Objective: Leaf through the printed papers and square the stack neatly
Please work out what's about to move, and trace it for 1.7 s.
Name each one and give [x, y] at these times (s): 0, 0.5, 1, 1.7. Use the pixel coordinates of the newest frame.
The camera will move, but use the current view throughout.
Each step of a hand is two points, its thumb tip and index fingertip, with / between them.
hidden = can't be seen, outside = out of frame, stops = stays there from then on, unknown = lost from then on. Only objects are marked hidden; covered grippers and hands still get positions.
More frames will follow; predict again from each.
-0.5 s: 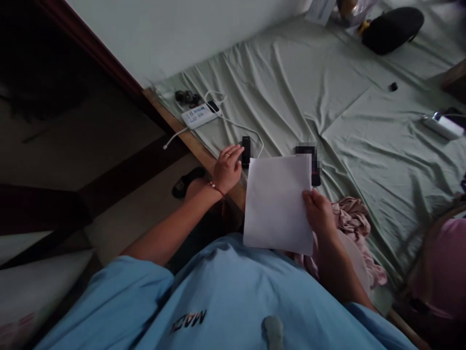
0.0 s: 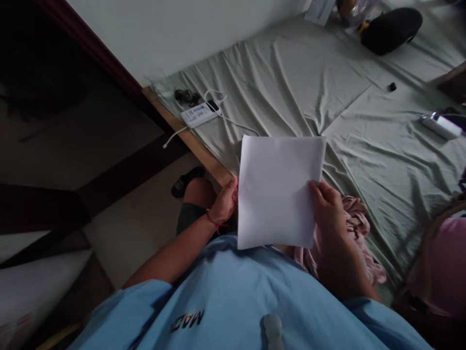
stack of white papers: [280, 192] [259, 180] [264, 182] [264, 175]
left hand: [236, 174]/[252, 182] [230, 177]/[231, 189] [236, 176]/[234, 188] [237, 175]/[234, 185]
right hand: [309, 183]/[302, 187] [290, 183]/[290, 186] stops

